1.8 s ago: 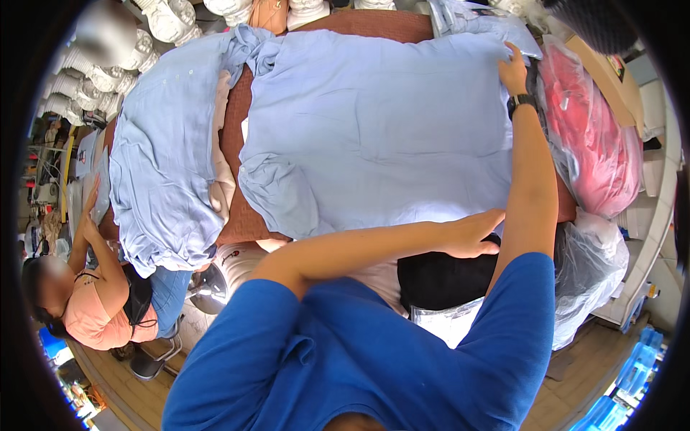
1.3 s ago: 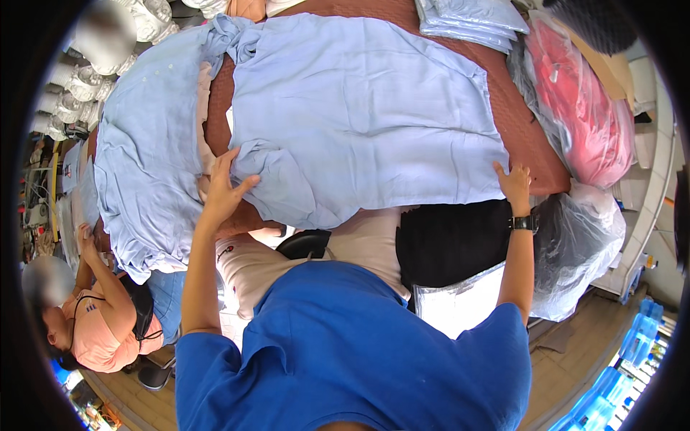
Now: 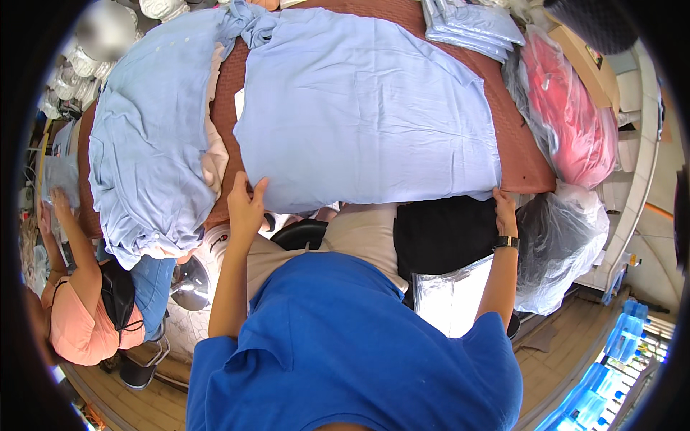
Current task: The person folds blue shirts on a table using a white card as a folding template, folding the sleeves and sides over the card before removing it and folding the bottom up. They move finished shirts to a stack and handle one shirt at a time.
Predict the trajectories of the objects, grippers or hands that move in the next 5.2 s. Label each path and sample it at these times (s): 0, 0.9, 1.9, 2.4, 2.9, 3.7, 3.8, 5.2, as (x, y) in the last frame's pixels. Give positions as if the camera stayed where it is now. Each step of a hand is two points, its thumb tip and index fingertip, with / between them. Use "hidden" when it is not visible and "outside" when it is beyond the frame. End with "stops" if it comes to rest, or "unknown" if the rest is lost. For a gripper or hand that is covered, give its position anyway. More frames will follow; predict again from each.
left hand: (265, 180)/(256, 186) (262, 33)/(248, 36) (288, 16)/(291, 1) (250, 71)/(244, 57) (252, 188)/(242, 192) (243, 193)/(235, 177) (258, 164)/(246, 146) (326, 119)/(320, 89)
right hand: (495, 187)/(494, 194) (457, 88)/(473, 75) (458, 70)/(463, 60) (468, 104)/(483, 90) (496, 187)/(502, 190) (500, 185)/(510, 183) (493, 158)/(506, 151) (429, 92)/(449, 81)

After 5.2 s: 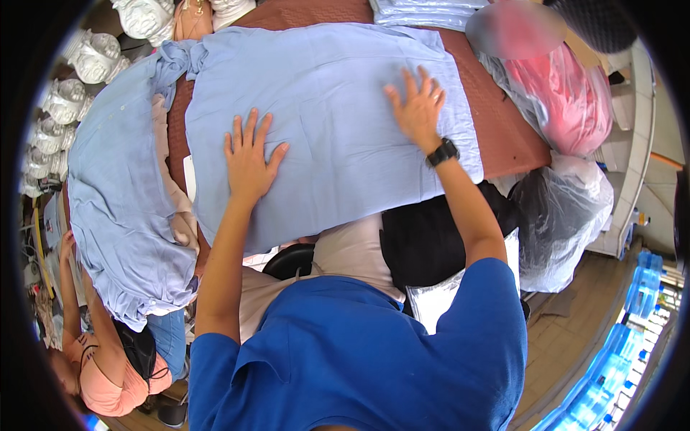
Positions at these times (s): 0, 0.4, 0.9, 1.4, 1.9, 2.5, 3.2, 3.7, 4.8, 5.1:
white card: (437, 302) (437, 302) (437, 302) (437, 302) (465, 322) (312, 179) (313, 153) (329, 171) (340, 172) (338, 171)
clear plastic bag: (433, 302) (433, 302) (433, 302) (457, 313) (459, 316) (285, 171) (293, 154) (308, 176) (310, 181) (314, 177)
left hand: (284, 144)/(270, 115) (284, 138)/(271, 110) (330, 183)/(333, 163) (418, 294)/(422, 288) (460, 298)/(455, 295) (222, 139)/(225, 125) (235, 154)/(242, 152) (237, 146)/(231, 129) (219, 149)/(211, 150) (261, 152)/(249, 158)
right hand: (392, 86)/(413, 68) (426, 154)/(443, 131) (446, 292)/(443, 283) (447, 296)/(445, 283) (487, 295)/(486, 277) (333, 129)/(346, 132) (323, 92)/(326, 88) (293, 115)/(287, 107) (259, 131)/(265, 129) (259, 130)/(264, 130)

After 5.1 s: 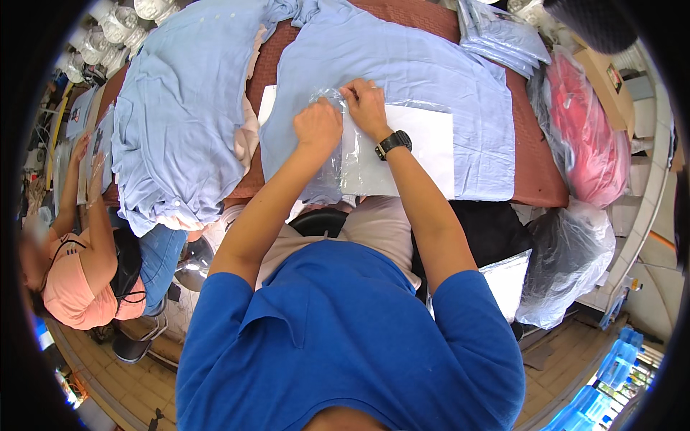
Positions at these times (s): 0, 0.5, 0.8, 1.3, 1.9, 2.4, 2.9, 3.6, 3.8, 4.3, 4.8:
clear plastic bag: (377, 147) (372, 147) (374, 147) (374, 147) (374, 147) (372, 146) (372, 148) (362, 143) (369, 142) (375, 142) (373, 150)
left hand: (339, 108)/(325, 110) (303, 106)/(298, 111) (304, 120)/(305, 111) (306, 132)/(311, 131) (312, 157)/(322, 151) (283, 164)/(295, 159) (307, 183)/(317, 176) (288, 137)/(295, 127) (325, 122)/(324, 115) (339, 130)/(335, 120) (313, 135)/(317, 118)
right hand: (343, 90)/(346, 92) (343, 90)/(348, 92) (344, 90)/(350, 91) (342, 90)/(347, 91) (342, 91)/(347, 91) (340, 91)/(346, 91) (340, 91)/(346, 91) (344, 86)/(349, 88) (344, 79)/(349, 81) (347, 79)/(351, 82) (431, 119)/(446, 110)

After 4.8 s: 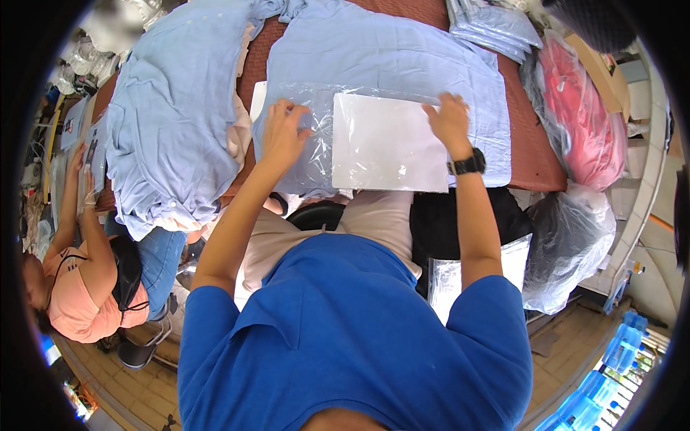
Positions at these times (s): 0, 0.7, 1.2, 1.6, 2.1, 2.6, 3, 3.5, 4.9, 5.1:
white card: (390, 143) (383, 143) (357, 128) (338, 115) (318, 105) (320, 111) (335, 121) (335, 121) (335, 121) (329, 118)
clear plastic bag: (367, 140) (366, 142) (383, 130) (429, 132) (497, 225) (512, 258) (504, 271) (497, 280) hidden hidden
left hand: (305, 128)/(308, 111) (325, 131)/(324, 127) (298, 111)/(297, 107) (275, 98)/(275, 92) (252, 94)/(253, 89) (263, 93)/(259, 86) (361, 124)/(366, 97) (460, 280)/(464, 278) (328, 140)/(324, 123) (276, 135)/(263, 117)
right hand: (423, 106)/(438, 97) (442, 126)/(442, 129) (459, 123)/(463, 122) (480, 140)/(486, 134) (530, 276)/(529, 272) (528, 303)/(531, 297) (524, 312)/(527, 308) (526, 296)/(526, 289) (498, 187)/(507, 180) (414, 139)/(422, 124)

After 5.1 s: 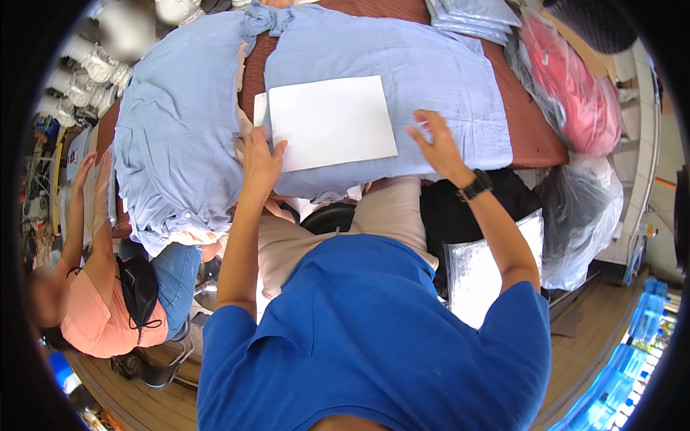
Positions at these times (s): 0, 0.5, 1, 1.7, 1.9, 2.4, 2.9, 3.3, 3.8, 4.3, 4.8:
white card: (332, 122) (334, 106) (329, 99) (326, 99) stops
left hand: (283, 142)/(269, 126) (279, 136)/(279, 121) (275, 122)/(277, 106) (269, 116)/(268, 104) (268, 107)/(263, 100) (271, 108)/(262, 101) (285, 101)/(279, 86) (320, 114)/(320, 90) unknown
right hand: (415, 131)/(421, 115) (388, 108)/(395, 95) (404, 100)/(411, 86) (385, 116)/(387, 87) (356, 127)/(353, 98) (349, 131)/(347, 101) stops

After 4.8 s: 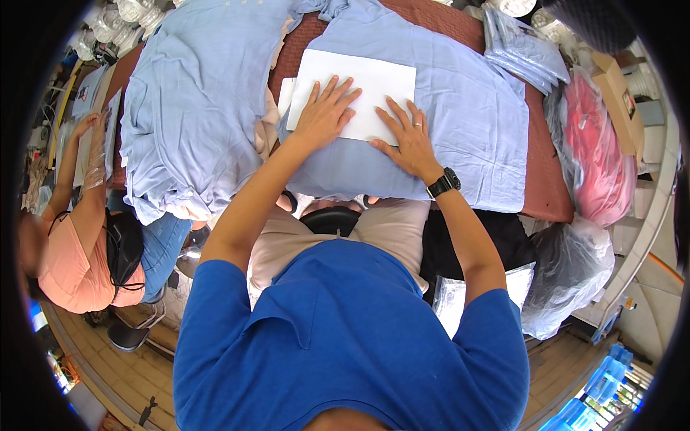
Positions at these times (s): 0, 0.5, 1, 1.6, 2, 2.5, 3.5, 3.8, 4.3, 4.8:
light blue shirt: (408, 108) (408, 108) (408, 108) (410, 113) (410, 116) (409, 126) (420, 98) (420, 98) (423, 98) (416, 96)
left hand: (352, 111)/(360, 90) (353, 112)/(361, 89) (354, 119)/(359, 90) (355, 140)/(365, 98) unknown
right hand: (374, 143)/(381, 110) (374, 142)/(381, 110) (334, 238)/(335, 221) (342, 201)/(342, 198) (337, 217)/(339, 214) (345, 234)/(349, 222) (458, 182)/(466, 170) (510, 206)/(512, 195) (525, 155)/(528, 158) (524, 148)/(533, 148)

